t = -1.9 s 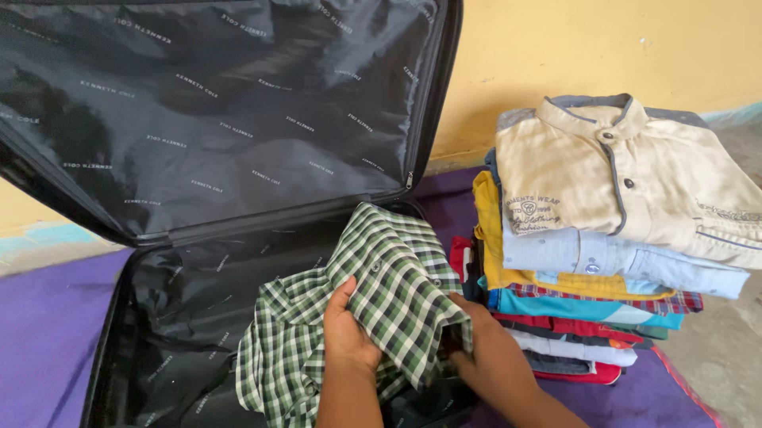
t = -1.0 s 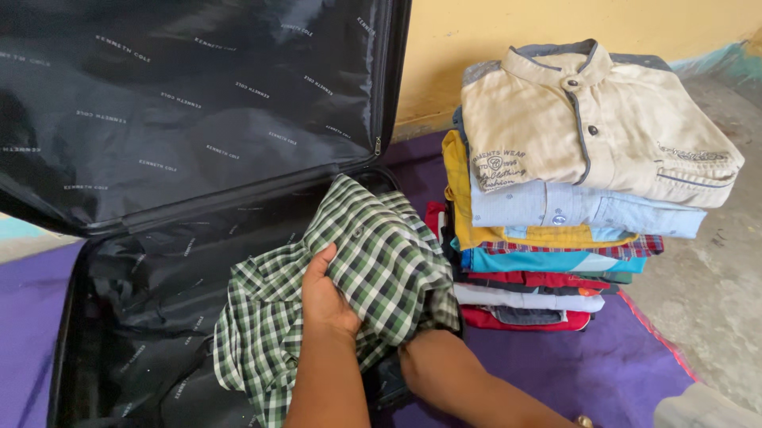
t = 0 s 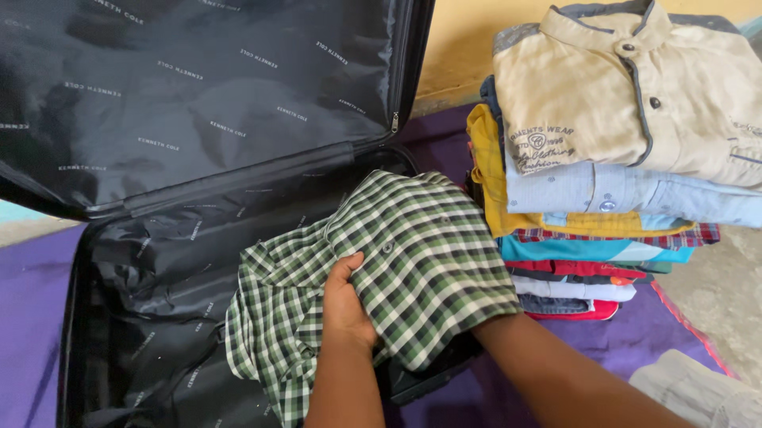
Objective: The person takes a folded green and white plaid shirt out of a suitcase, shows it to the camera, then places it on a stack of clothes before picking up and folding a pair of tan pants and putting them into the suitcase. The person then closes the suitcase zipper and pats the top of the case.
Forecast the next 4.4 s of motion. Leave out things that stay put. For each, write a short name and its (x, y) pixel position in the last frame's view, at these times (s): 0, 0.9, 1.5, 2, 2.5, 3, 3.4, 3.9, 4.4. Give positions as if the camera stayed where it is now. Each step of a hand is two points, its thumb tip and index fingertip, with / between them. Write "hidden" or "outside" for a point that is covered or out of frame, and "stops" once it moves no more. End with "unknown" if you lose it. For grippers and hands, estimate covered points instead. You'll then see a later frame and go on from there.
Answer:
left hand: (358, 255)/(375, 253) (376, 255)/(349, 254) (364, 269)/(347, 255) (372, 258)/(344, 247) (388, 271)/(355, 276) (400, 270)/(395, 234) (396, 249)/(383, 222) (424, 267)/(386, 222) (401, 270)/(370, 250)
right hand: (416, 273)/(414, 257) (447, 311)/(445, 283) (435, 314)/(429, 288) (433, 308)/(426, 289) (426, 322)/(419, 306) (415, 319)/(428, 331) (420, 251)/(408, 226) (439, 258)/(456, 231) (470, 271)/(497, 254)

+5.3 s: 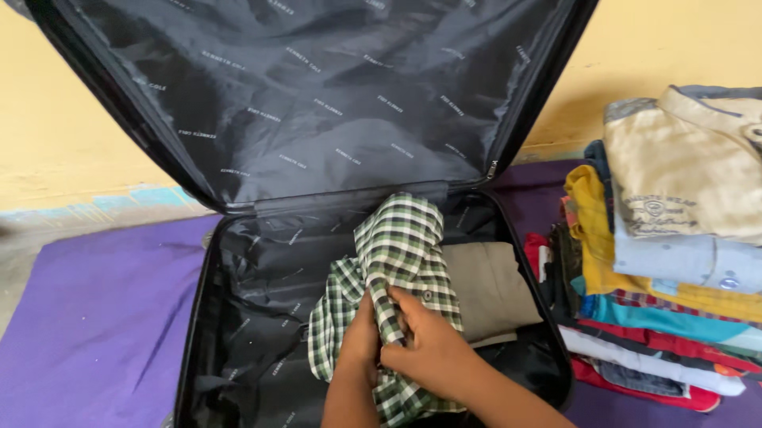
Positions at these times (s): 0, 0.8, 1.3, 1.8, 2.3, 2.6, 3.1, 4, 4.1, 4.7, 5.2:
green and white plaid shirt: (393, 291) (388, 329) (385, 328) (391, 319) (418, 219) (423, 286) (423, 318) (424, 321) (426, 319) (418, 290) (415, 278)
left hand: (367, 291)/(391, 304) (336, 304)/(329, 322) (335, 315)/(326, 326) (335, 308)/(337, 315) (374, 227)/(388, 230) (347, 245)/(379, 243) (336, 279)/(354, 297) (327, 295)/(347, 297) (330, 296)/(349, 297) (345, 257)/(363, 243) (315, 231)/(349, 221)
right hand: (386, 354)/(389, 290) (420, 311)/(445, 284) (401, 325)/(424, 311) (402, 312)/(418, 279) (457, 262)/(445, 203) (462, 342)/(413, 310) (445, 342)/(435, 330) (502, 283)/(507, 271) (506, 276)/(503, 265) (503, 280)/(487, 259) (534, 257)/(500, 251)

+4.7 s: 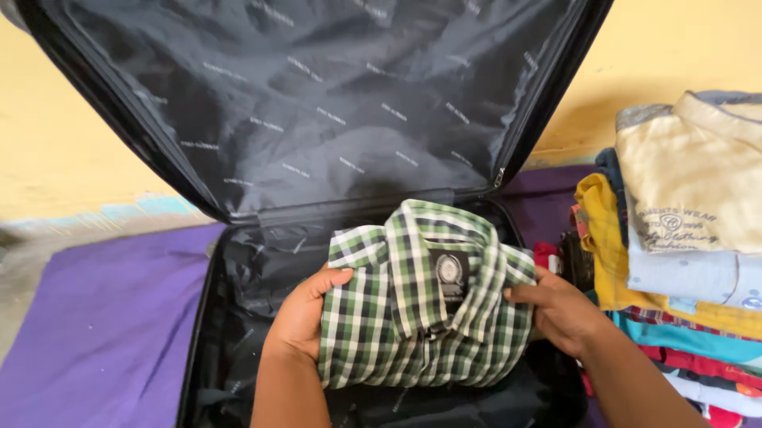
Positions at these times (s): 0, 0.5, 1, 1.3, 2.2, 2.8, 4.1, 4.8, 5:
green and white plaid shirt: (423, 303) (419, 293) (392, 289) (452, 269) (675, 241) (691, 271) (581, 282) (663, 343) (712, 341)
left hand: (349, 271)/(367, 255) (317, 250)/(351, 239) (211, 189)/(269, 176) (176, 167)/(241, 166) (350, 115)/(371, 133) (597, 304)/(547, 117) (503, 232)/(488, 169) (640, 289)/(606, 229) (661, 309)/(549, 220)
right hand: (509, 293)/(494, 270) (541, 270)/(506, 263) (555, 251)/(515, 243) (632, 182)/(572, 185) outside outside/(728, 178) (733, 245)/(665, 207) (729, 222)/(663, 183) outside/(742, 149)

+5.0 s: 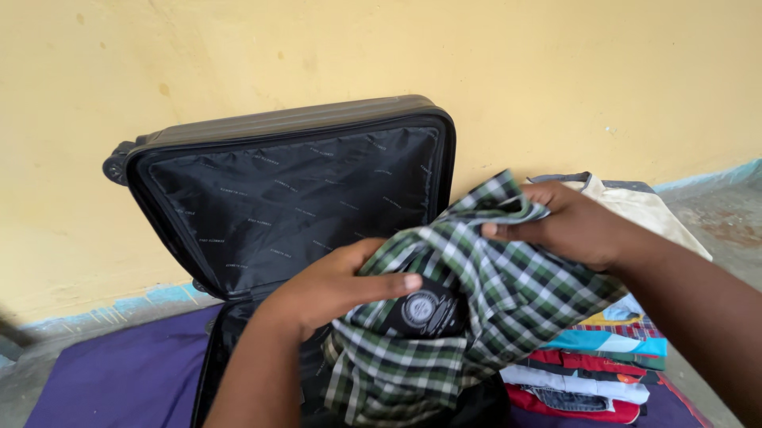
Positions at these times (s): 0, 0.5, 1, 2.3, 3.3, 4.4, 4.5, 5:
green and white plaid shirt: (464, 303) (506, 263) (507, 256) (507, 247) (640, 199) (609, 242) (611, 239) (601, 237)
left hand: (412, 282)/(401, 257) (384, 346)/(378, 259) (387, 324)/(386, 264) (388, 278)/(371, 242) (519, 135)/(511, 128) (528, 205)/(500, 211) (526, 200)/(511, 198) (504, 194)/(471, 178)
right hand: (491, 233)/(475, 218) (541, 190)/(529, 189) (545, 189)/(533, 185) (561, 153)/(541, 179) (751, 143)/(727, 150) (672, 211)/(679, 210) (674, 210)/(687, 199) (665, 220)/(682, 214)

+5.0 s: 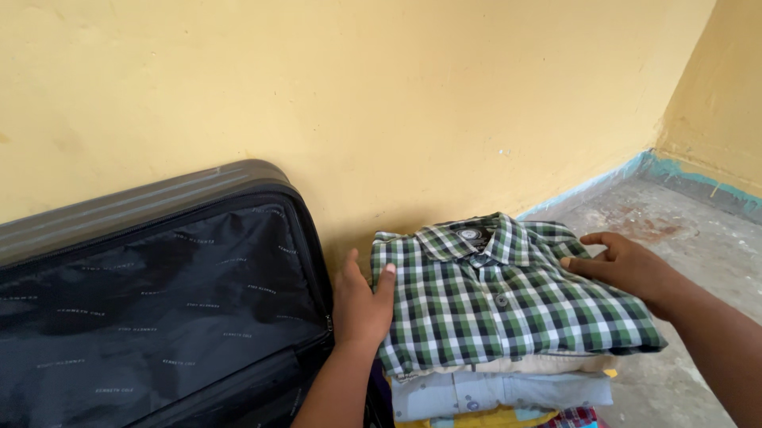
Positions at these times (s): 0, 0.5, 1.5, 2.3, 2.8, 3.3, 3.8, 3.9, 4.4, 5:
green and white plaid shirt: (506, 297) (496, 300) (497, 310) (486, 303) (487, 300) (479, 296) (477, 294) (478, 293) (546, 336) (518, 356)
left hand: (388, 268)/(350, 250) (477, 256)/(443, 236) (494, 305)/(453, 266) (484, 288)/(446, 260) (488, 284)/(448, 255) (480, 280)/(440, 252) (468, 280)/(434, 254) (467, 279)/(432, 257) (570, 358)/(525, 307) (483, 313)/(450, 277)
right hand: (568, 263)/(584, 245) (507, 258)/(517, 230) (498, 294)/(508, 250) (493, 277)/(501, 243) (495, 278)/(496, 248) (489, 277)/(491, 249) (483, 279)/(488, 253) (481, 285)/(485, 252) (519, 277)/(524, 239) (467, 310)/(467, 279)

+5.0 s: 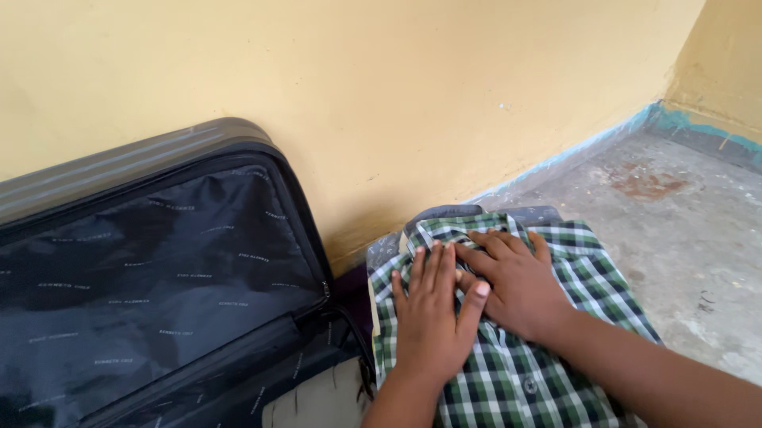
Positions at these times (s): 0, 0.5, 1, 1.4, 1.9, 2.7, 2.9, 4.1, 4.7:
green and white plaid shirt: (518, 327) (540, 331) (530, 322) (532, 314) (529, 312) (524, 313) (508, 296) stops
left hand: (482, 284)/(445, 245) (537, 280)/(487, 245) (518, 271)/(474, 241) (516, 256)/(483, 235) (511, 242)/(482, 224) (472, 254)/(451, 227) (450, 255)/(426, 222) outside/(159, 371) outside/(202, 397)
right hand: (464, 280)/(463, 247) (509, 273)/(501, 241) (490, 265)/(495, 226) (508, 245)/(515, 215) (510, 236)/(511, 214) (485, 249)/(489, 214) (460, 249)/(461, 215) (214, 410)/(223, 354) (253, 415)/(260, 370)

